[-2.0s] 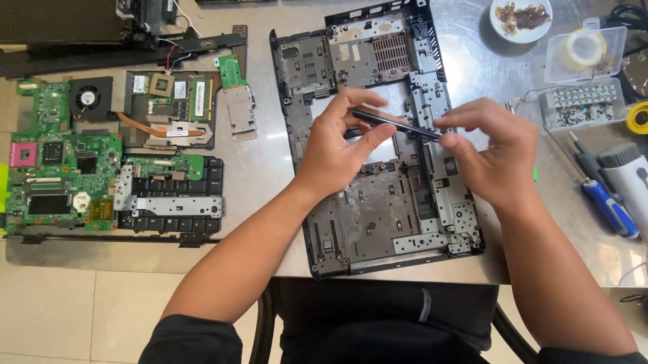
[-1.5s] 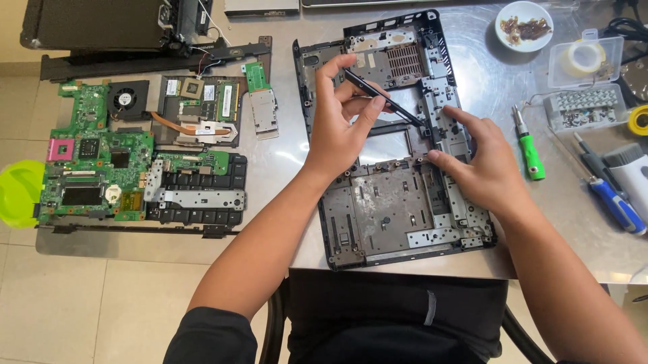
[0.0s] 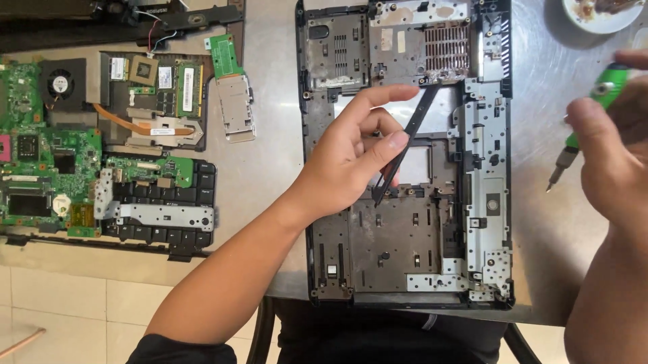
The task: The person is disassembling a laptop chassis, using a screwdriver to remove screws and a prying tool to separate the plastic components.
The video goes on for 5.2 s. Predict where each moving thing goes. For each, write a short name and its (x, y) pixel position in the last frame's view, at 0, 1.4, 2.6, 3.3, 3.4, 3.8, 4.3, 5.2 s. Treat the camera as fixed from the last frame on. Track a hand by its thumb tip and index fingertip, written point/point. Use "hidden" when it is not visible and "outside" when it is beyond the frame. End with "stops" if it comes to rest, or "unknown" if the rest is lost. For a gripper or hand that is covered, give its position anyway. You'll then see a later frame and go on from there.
black plastic latch strip: (407, 140) (402, 131) (391, 134) (398, 123) (404, 127) (420, 141) (423, 146) (432, 162)
green screwdriver: (587, 119) (515, 125) stops
gray pry tool with white brush tip: hidden outside (530, 177) (535, 167) (527, 177) (515, 175) (502, 173) (570, 132)
left hand: (402, 137)/(411, 93) (408, 152)/(406, 118) (404, 148)/(394, 126) (402, 134)/(398, 74) (404, 139)/(389, 66) (418, 144)/(437, 102) (422, 145)/(442, 117) (427, 160)/(455, 133)
right hand: (580, 100)/(608, 59) outside (540, 178)/(499, 167) (540, 175)/(563, 130) (520, 185)/(554, 154) (511, 181)/(551, 161) (479, 179)/(521, 158) (563, 131)/(599, 116)

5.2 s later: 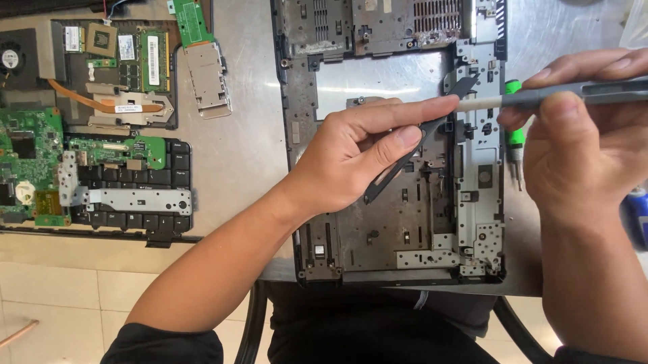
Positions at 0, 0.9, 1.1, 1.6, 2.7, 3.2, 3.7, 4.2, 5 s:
black plastic latch strip: (421, 135) (418, 131) (414, 130) (418, 137) (427, 127) (435, 122) (419, 137) (420, 125) (415, 120)
gray pry tool with white brush tip: (572, 95) (610, 85) (592, 93) (556, 141) (540, 196) (524, 139) (519, 139) (505, 141) (541, 131)
left hand: (415, 133)/(446, 101) (412, 134)/(435, 74) (408, 134)/(422, 62) (411, 129)/(413, 42) (408, 159)/(420, 56) (414, 148)/(430, 109) (425, 160)/(422, 120) (423, 157)/(421, 119) (425, 151)/(425, 110)
right hand: (563, 95)/(604, 77) (624, 96)/(624, 70) (610, 95)/(624, 78) (547, 139)/(599, 140) (508, 187)/(577, 199) (518, 146)/(551, 126) (501, 143)/(515, 128) (469, 146)/(503, 129) (510, 133)/(573, 116)

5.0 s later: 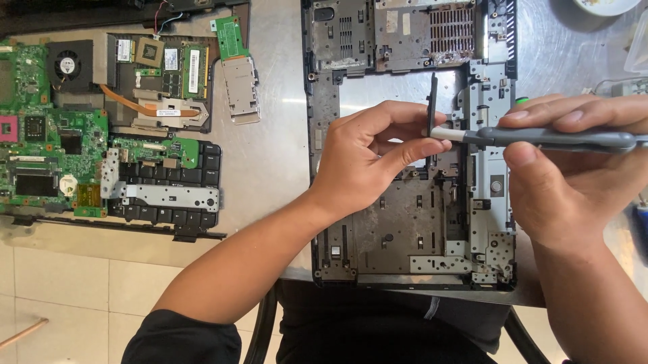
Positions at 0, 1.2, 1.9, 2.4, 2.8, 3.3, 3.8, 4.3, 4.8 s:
black plastic latch strip: (430, 126) (426, 122) (435, 135) (424, 117) (412, 112) (415, 113) (410, 112) (397, 123) (399, 127)
gray pry tool with white brush tip: (547, 139) (541, 160) (511, 174) (547, 145) (559, 164) (543, 165) (554, 158) (548, 152) (507, 184)
left hand: (439, 154)/(440, 118) (431, 151)/(439, 114) (444, 179)/(438, 120) (439, 163)/(429, 103) (416, 141)/(428, 90) (420, 138)/(425, 92) (420, 138)/(421, 88) (413, 120)/(387, 126) (420, 128)/(392, 133)
right hand: (518, 140)/(576, 126) (500, 159)/(566, 141) (467, 176)/(516, 164) (528, 153)/(567, 131) (571, 176)/(593, 152) (520, 168)/(563, 151) (552, 159)/(578, 140) (537, 158)/(564, 133) (467, 198)/(500, 167)

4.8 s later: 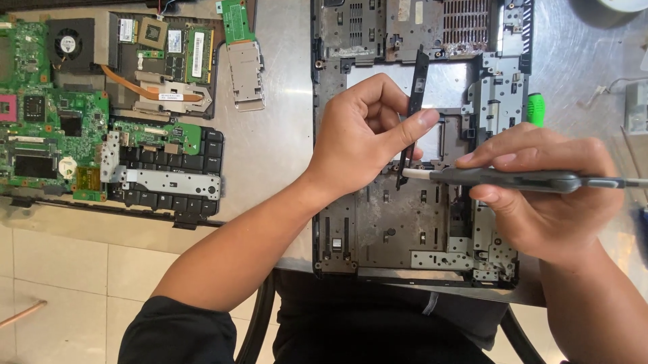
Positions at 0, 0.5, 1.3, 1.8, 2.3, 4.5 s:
black plastic latch strip: (412, 117) (407, 116) (403, 119) (410, 122) (411, 124) (433, 135)
gray pry tool with white brush tip: (521, 180) (563, 146) (494, 156) (480, 164) (477, 166) (534, 136)
left hand: (434, 119)/(404, 123) (424, 111)/(395, 119) (409, 107)/(382, 117) (414, 116)/(386, 123) (417, 118)/(390, 122) (440, 149)/(446, 67)
right hand: (479, 193)/(515, 162) (581, 151)/(575, 119) (483, 148)/(472, 144) (532, 163)/(452, 160) (526, 160)/(445, 162) (529, 148)/(540, 135)

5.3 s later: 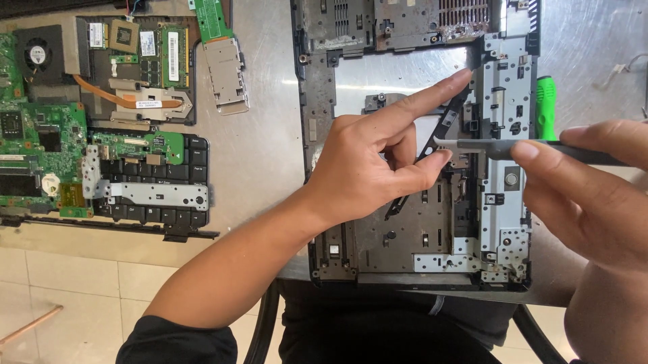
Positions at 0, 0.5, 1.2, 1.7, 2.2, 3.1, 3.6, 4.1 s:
black plastic latch strip: (434, 141) (420, 123) (274, 48) (283, 144) (276, 142) stops
laptop bottom chassis: (417, 123) (417, 123) (417, 123) (417, 123) (417, 123) (415, 136) (476, 205) (405, 308)
gray pry tool with white brush tip: (547, 151) (568, 103) (593, 45) (553, 61) (557, 90) stops
left hand: (442, 158)/(454, 75) (441, 153)/(431, 44) (264, 62)/(261, 34) (274, 167)/(271, 107) (248, 115)/(252, 75) outside (229, 202)/(239, 189) outside/(262, 317)

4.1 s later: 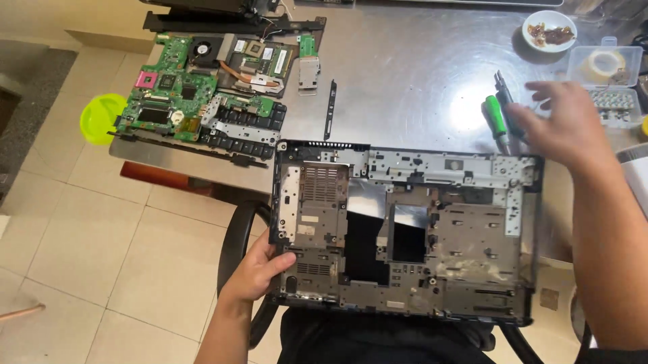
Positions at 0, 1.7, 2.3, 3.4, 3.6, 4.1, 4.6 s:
laptop bottom chassis: (405, 231) (439, 175) (438, 182) (455, 183) (457, 185) (462, 186) (462, 192)
gray pry tool with white brush tip: (509, 109) (583, 155) (571, 219) (557, 295) (548, 291) (540, 281) (530, 281)
left hand: (293, 256)/(296, 222) (346, 177)/(334, 141) (382, 256)/(377, 249) (405, 225)/(426, 196) (410, 225)/(434, 198) (417, 226)/(440, 204) (417, 232)/(451, 242)
right hand: (506, 107)/(527, 89) (590, 173)/(583, 176) (565, 260)/(560, 261) (564, 313)/(547, 305) (567, 297)/(543, 280) (541, 296)/(539, 285) (514, 276)/(525, 272)

